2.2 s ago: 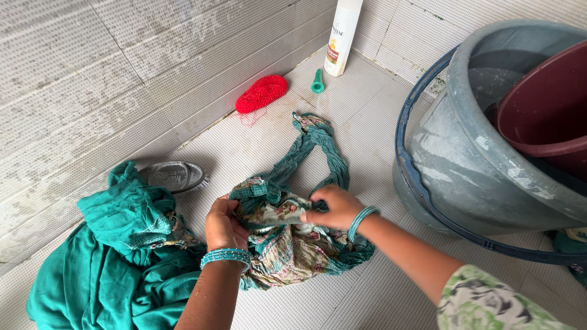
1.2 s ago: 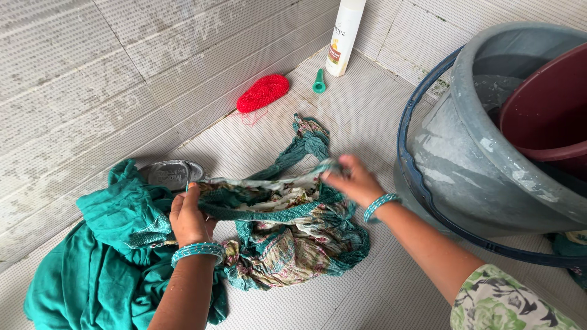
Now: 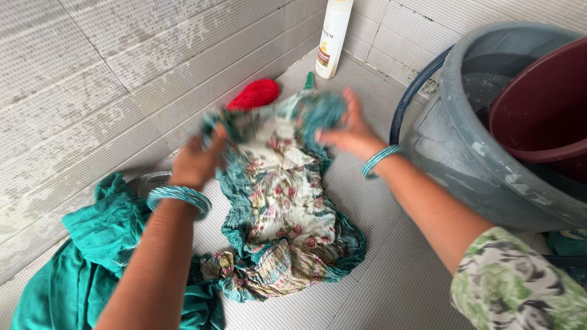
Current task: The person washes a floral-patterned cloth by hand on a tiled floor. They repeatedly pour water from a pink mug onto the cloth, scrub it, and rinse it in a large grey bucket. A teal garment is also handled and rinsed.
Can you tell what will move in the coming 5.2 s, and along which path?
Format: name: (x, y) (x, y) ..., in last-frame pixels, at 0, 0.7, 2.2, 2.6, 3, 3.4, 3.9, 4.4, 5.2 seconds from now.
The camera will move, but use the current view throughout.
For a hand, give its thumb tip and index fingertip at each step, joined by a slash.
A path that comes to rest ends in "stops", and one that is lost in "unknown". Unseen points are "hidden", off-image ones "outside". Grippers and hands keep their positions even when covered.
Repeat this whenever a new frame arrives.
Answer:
teal and white floral cloth: (283, 197) (278, 208) (288, 221) stops
dark pink plastic mug: (546, 108) (546, 108) (576, 120) (523, 132) (524, 114) outside (378, 40) (311, 96) (287, 133)
left hand: (221, 132)/(209, 138) (203, 206)/(192, 194) (374, 145)/(371, 141) (374, 153)/(373, 153) (356, 150)/(356, 152) (330, 141)/(332, 148) (281, 122)/(275, 149) (271, 137)/(272, 147) (254, 126)/(250, 121)
right hand: (325, 130)/(348, 96) (337, 174)/(341, 171) outside (581, 107)/outside outside outside outside (362, 58)/(395, 64) (330, 129)/(336, 126)

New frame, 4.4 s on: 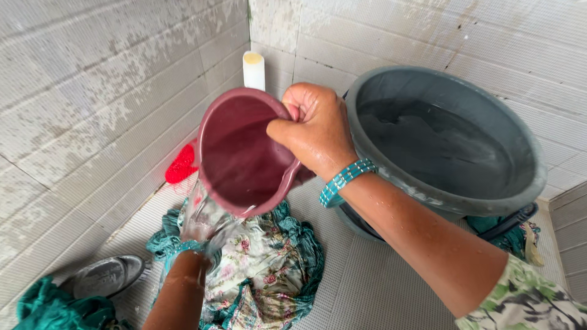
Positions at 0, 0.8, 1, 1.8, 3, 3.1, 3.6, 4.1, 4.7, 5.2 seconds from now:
dark pink plastic mug: (249, 152) (241, 183) (225, 191) (193, 177) (259, 178) (262, 177) (273, 171) (283, 198) (277, 171) (261, 147)
left hand: (224, 192)/(227, 200) (204, 189)/(199, 184) (184, 190)/(180, 187) (137, 172)/(134, 166) (226, 197)/(218, 188) (230, 194)/(221, 185) (246, 211)/(239, 200) (244, 246)/(234, 246) (267, 256)/(257, 233) (286, 277)/(258, 244)
right hand: (278, 123)/(303, 125) (275, 176)/(280, 172) (261, 203)/(265, 205) (198, 222)/(197, 226) (260, 230)/(295, 134) (263, 225)/(295, 136) (278, 212)/(290, 139) (289, 227)/(272, 173) (269, 193)/(237, 203) (265, 173)/(227, 170)

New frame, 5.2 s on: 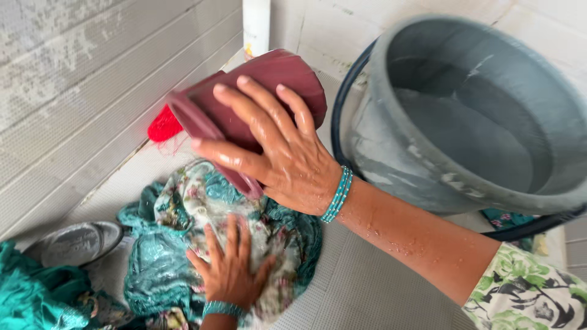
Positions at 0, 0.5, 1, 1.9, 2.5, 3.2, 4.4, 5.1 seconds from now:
teal and white floral cloth: (225, 243) (239, 256) (252, 293) (222, 220) (225, 249) (232, 269) (243, 285) (232, 272)
dark pink plastic mug: (249, 110) (405, 12) (465, 99) stops
left hand: (273, 260)/(243, 223) (254, 276)/(227, 251) (214, 196)/(201, 185) (189, 225)/(156, 229) (214, 232)/(207, 229) (201, 221)/(187, 217) (262, 289)/(228, 281) (216, 258)/(215, 254)
right hand: (252, 148)/(198, 144) (394, 98)/outside (344, 181)/(343, 142) (251, 194)/(283, 172) (217, 225)/(221, 214) (207, 216)/(208, 208) (243, 324)/(236, 283) (228, 302)/(217, 254)

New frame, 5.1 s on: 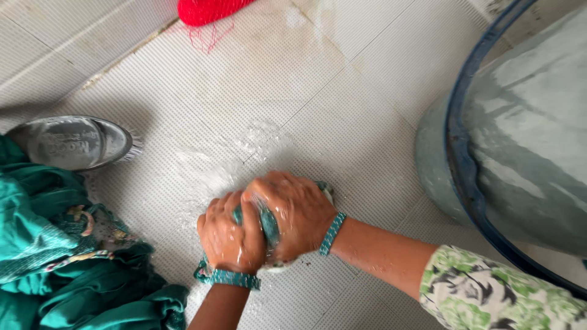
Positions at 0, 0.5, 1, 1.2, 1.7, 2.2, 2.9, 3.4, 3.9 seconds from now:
teal and white floral cloth: (268, 225) (268, 225) (378, 243) (377, 229) (398, 261) stops
left hand: (250, 200)/(247, 192) (259, 165)/(261, 179) (394, 147)/(354, 180) (421, 139)/(382, 167) outside outside outside outside unknown
right hand: (255, 258)/(252, 197) (257, 278)/(275, 185) (409, 328)/(434, 154) (557, 302)/outside unknown

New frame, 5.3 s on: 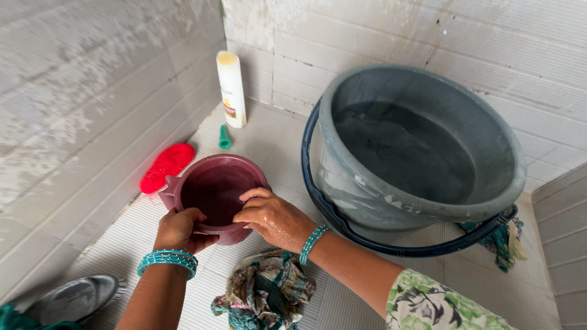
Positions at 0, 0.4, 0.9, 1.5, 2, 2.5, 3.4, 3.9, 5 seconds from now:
teal and white floral cloth: (266, 290) (266, 290) (262, 306) (246, 297) (370, 95) (387, 143) (374, 140) (379, 137) (364, 138)
dark pink plastic mug: (220, 197) (236, 202) (233, 193) stops
left hand: (201, 213)/(200, 209) (221, 218)/(219, 214) (224, 229)/(219, 238) (231, 243)/(232, 242) (253, 149)/(269, 131) (334, 149)/(334, 134) (369, 169)/(365, 135) (379, 159)/(360, 136) (359, 180)/(354, 158)
right hand: (247, 230)/(235, 221) (260, 228)/(251, 222) outside/(234, 293) (260, 301)/(255, 254) (405, 97)/(411, 89) (391, 144)/(417, 116) (389, 183)/(360, 144) (380, 159)/(373, 151) (376, 180)/(363, 173)

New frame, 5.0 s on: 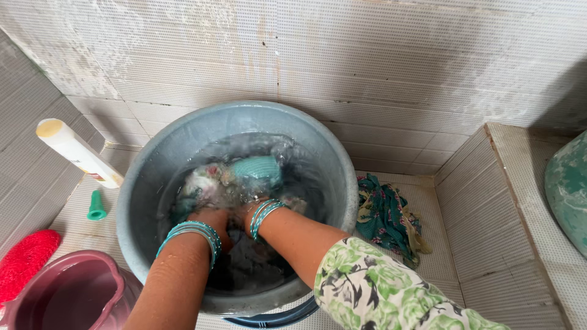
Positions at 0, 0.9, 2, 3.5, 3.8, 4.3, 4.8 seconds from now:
teal and white floral cloth: (237, 188) (234, 198) (232, 195) (251, 194) (257, 189) (245, 204) (251, 186)
left hand: (226, 247)/(227, 214) (183, 179)/(185, 166) (186, 175)/(171, 164) (229, 235)/(221, 192) (247, 266)/(244, 240) (212, 227)/(189, 175) (231, 233)/(233, 217)
right hand: (257, 232)/(246, 224) (236, 215)/(213, 170) (261, 156)/(263, 116) (259, 249)/(230, 204) (243, 230)/(231, 206) (247, 227)/(220, 186) (242, 231)/(242, 217)

